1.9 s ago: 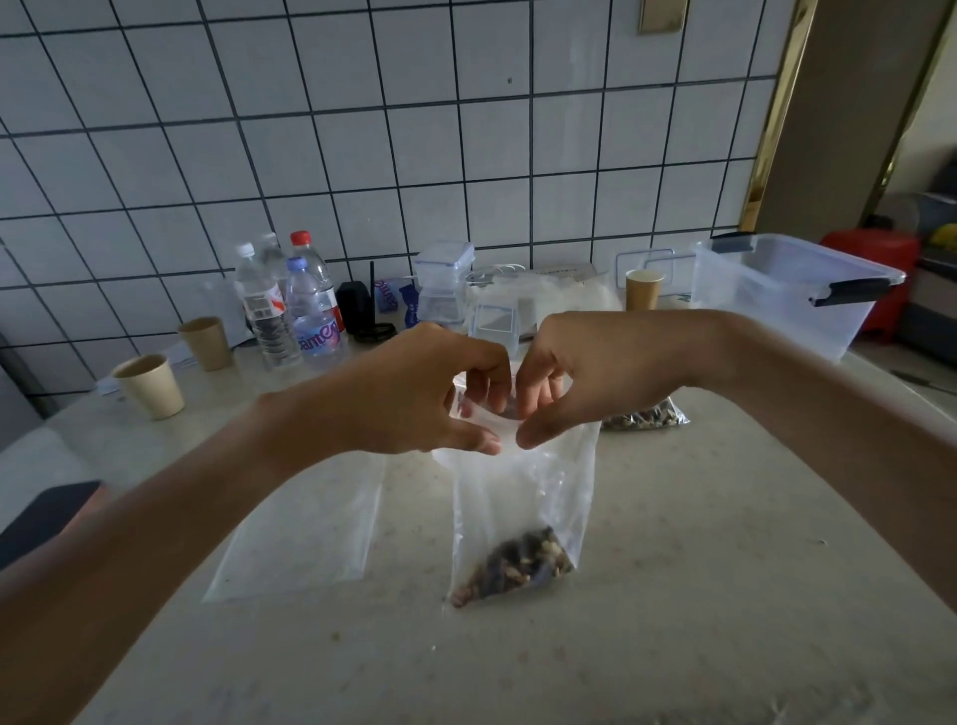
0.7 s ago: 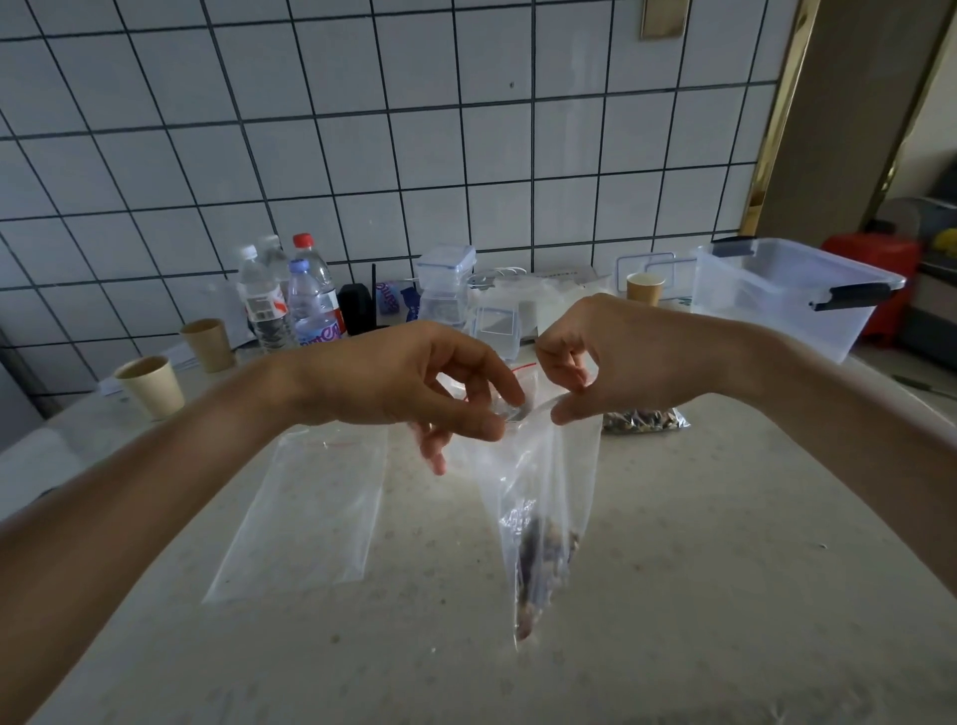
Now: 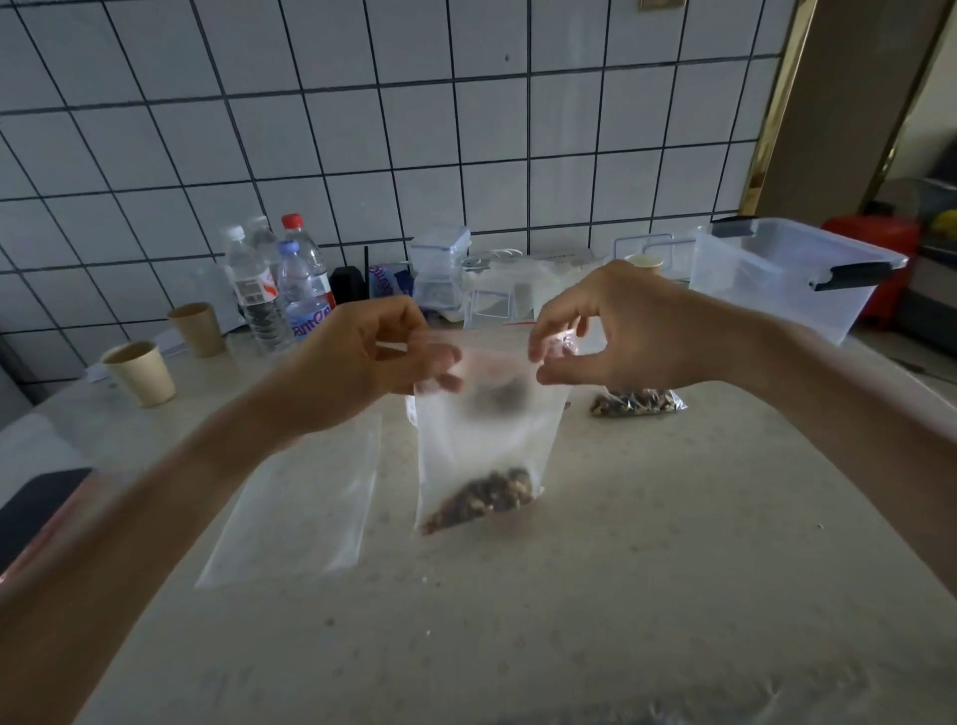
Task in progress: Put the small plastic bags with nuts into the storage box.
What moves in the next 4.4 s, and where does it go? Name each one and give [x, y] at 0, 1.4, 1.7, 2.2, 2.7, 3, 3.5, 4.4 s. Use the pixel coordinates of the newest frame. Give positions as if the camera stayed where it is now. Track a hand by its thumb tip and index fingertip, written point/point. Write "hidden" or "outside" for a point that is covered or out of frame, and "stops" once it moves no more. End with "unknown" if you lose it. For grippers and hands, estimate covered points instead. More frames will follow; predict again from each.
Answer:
clear zip bag with nuts: [486, 429] [643, 355] [631, 370] stops
clear zip bag with red seal: [299, 501] [299, 501] [299, 501] [299, 501] [304, 495] [324, 466] [412, 466] [477, 466]
left hand: [446, 362]/[430, 364] [504, 492]/[508, 487] [503, 489]/[507, 485] [414, 436]/[418, 430] [285, 458]/[276, 461] [293, 417]/[288, 423] [387, 402]/[374, 369] [430, 411]/[425, 411]
right hand: [536, 374]/[533, 363] [661, 381]/[655, 392] [648, 384]/[647, 397] [597, 393]/[593, 391] [507, 490]/[500, 485] [467, 476]/[465, 458] [464, 381]/[464, 365] [522, 400]/[543, 403]

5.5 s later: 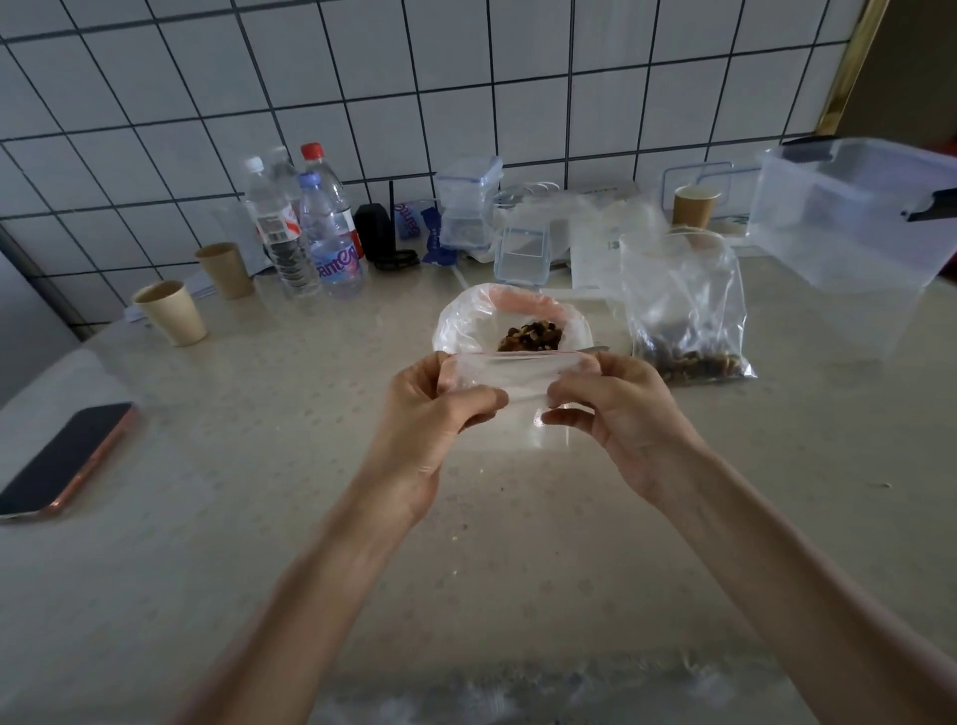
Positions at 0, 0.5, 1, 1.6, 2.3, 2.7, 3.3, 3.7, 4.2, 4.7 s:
clear zip bag with red seal: [520, 396] [504, 384] [507, 367] [509, 388] [504, 378] [503, 382] [508, 396] [515, 392] [519, 401] [520, 412]
left hand: [502, 400]/[478, 381] [448, 360]/[419, 380] [450, 372]/[462, 368] [487, 398]/[495, 389] [460, 394]/[451, 400] [449, 387]/[471, 376] [496, 420]/[490, 401] [456, 389]/[439, 387] [470, 403]/[477, 393] [459, 394]/[492, 390]
right hand: [550, 393]/[551, 385] [557, 358]/[580, 360] [565, 358]/[556, 355] [542, 380]/[535, 384] [553, 390]/[575, 392] [562, 374]/[557, 380] [541, 417]/[535, 409] [562, 392]/[571, 390] [571, 392]/[552, 382] [571, 389]/[548, 381]

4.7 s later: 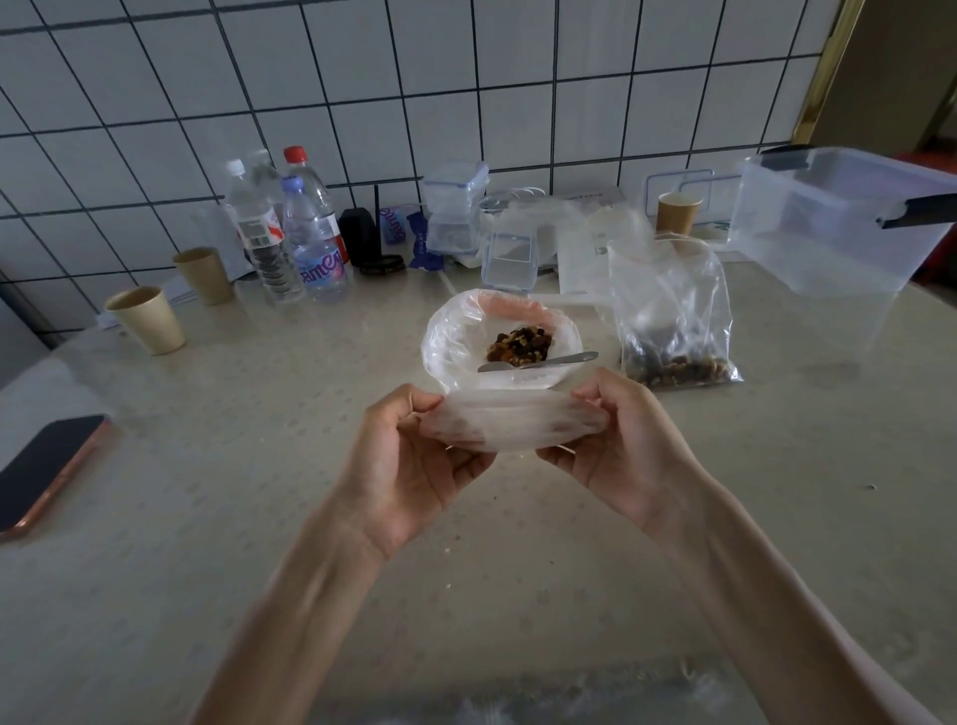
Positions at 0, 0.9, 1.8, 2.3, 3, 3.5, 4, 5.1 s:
clear zip bag with red seal: [513, 420] [527, 419] [512, 457] [512, 446] stops
metal spoon: [540, 362] [540, 362] [540, 362] [540, 362] [508, 314] [547, 304] [555, 313] [532, 332]
left hand: [451, 402]/[485, 398] [448, 426]/[496, 431] [491, 476]/[490, 441] [445, 355]/[414, 367] [468, 349]/[462, 357] [445, 337]/[437, 329] [490, 379]/[461, 321] [476, 325]/[468, 317]
right hand: [564, 396]/[541, 388] [575, 419]/[555, 398] [538, 458]/[521, 440] [580, 351]/[595, 357] [532, 318]/[523, 330] [577, 298]/[567, 325] [588, 298]/[578, 326] [559, 339]/[539, 342]

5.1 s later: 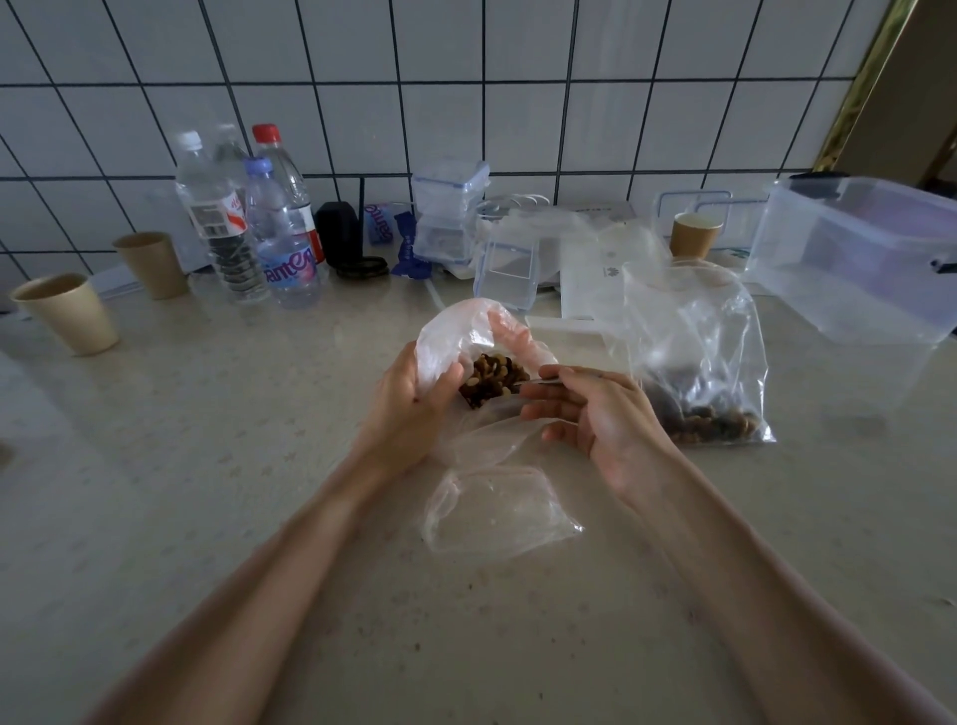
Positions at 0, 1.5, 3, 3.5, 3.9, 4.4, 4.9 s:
metal spoon: [535, 383] [543, 418] [565, 367] [551, 380] [544, 375] [561, 343] [570, 403]
left hand: [462, 353]/[454, 341] [452, 453]/[449, 470] [438, 359]/[452, 366] [469, 356]/[463, 334] [447, 351]/[429, 334] [422, 369]/[387, 327] [474, 467]/[467, 478]
right hand: [561, 376]/[537, 377] [571, 361]/[552, 402] [593, 332]/[573, 368] [578, 365]/[557, 375] [590, 361]/[563, 368] [603, 325]/[573, 337] [595, 341]/[580, 380]

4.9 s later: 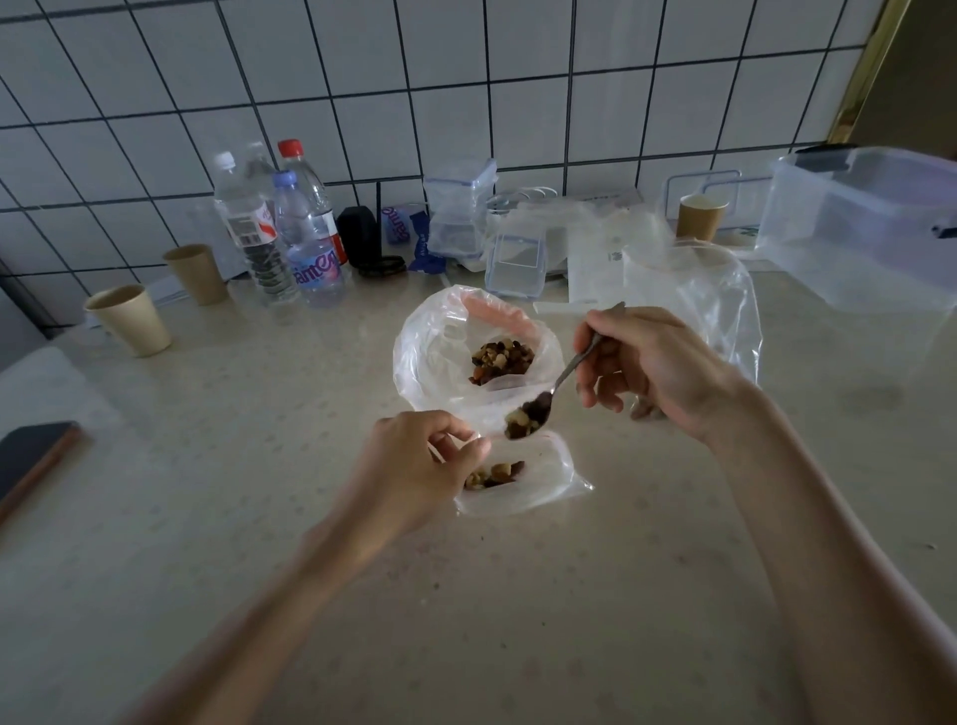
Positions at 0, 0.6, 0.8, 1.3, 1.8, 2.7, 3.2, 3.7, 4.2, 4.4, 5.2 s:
clear zip bag with red seal: [513, 474] [524, 456] [530, 457] [530, 457] [530, 457] [530, 457] [530, 457] [530, 459] [510, 451] stops
metal spoon: [565, 374] [573, 383] [579, 373] [563, 341] [553, 351] [551, 351] [557, 332] [561, 366] [547, 374] [550, 337] [557, 354]
left hand: [484, 437]/[478, 448] [475, 417]/[477, 425] [474, 417]/[475, 426] [446, 337]/[388, 313] [487, 350]/[448, 352] [470, 311]/[482, 315] [473, 328]/[440, 292] [487, 432]/[478, 451] [464, 421]/[459, 432] [452, 384]/[432, 400] [465, 358]/[464, 354]
right hand: [588, 318]/[575, 354] [568, 305]/[578, 365] [590, 300]/[586, 347] [594, 311]/[571, 338] [570, 329]/[554, 355] [582, 343]/[551, 349] [606, 316]/[566, 328] [602, 302]/[574, 345] [586, 302]/[562, 354] [603, 289]/[568, 326] [582, 321]/[563, 349]

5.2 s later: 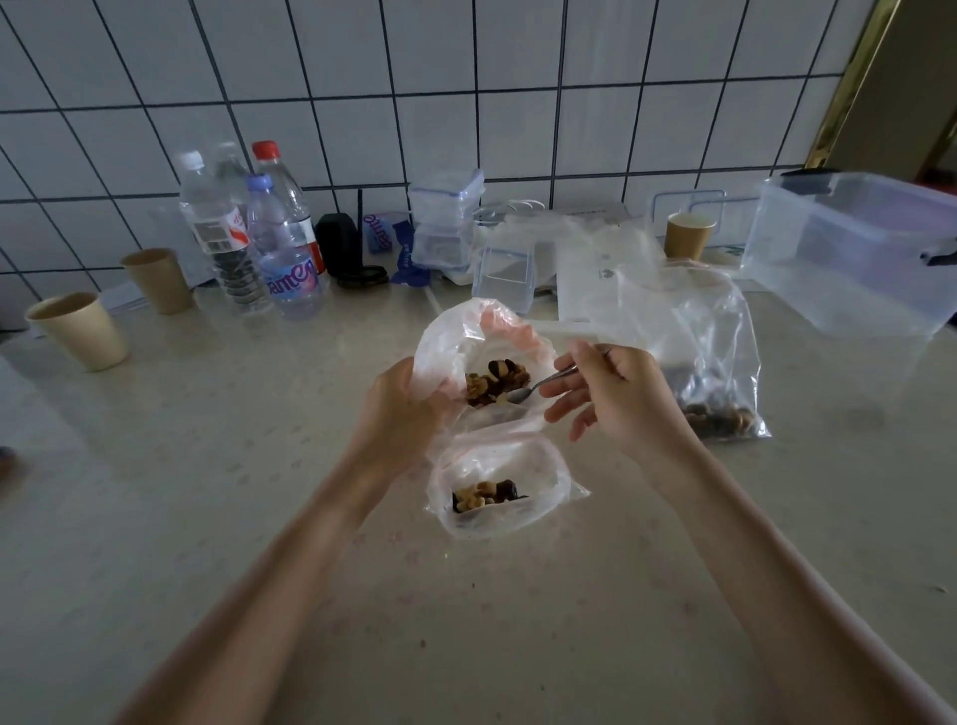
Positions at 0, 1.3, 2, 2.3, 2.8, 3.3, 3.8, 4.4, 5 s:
white plastic bag of mixed nuts: [484, 374] [475, 374] [478, 378] [478, 378] [478, 378] [478, 393] stops
metal spoon: [552, 378] [553, 359] [576, 409] [578, 411] [560, 360] [553, 382] [552, 377] [553, 382] [538, 386]
left hand: [452, 380]/[451, 376] [440, 367]/[409, 348] [475, 442]/[475, 454] [470, 445]/[469, 454] [452, 349]/[428, 319] [505, 335]/[460, 354] [489, 321]/[477, 345] [494, 330]/[484, 335] [490, 334]/[486, 334]
right hand: [578, 344]/[558, 373] [606, 341]/[570, 354] [585, 329]/[577, 393] [564, 326]/[571, 397] [611, 317]/[577, 351] [570, 331]/[560, 370] [559, 347]/[549, 380] [558, 356]/[548, 388] [565, 370]/[536, 388]

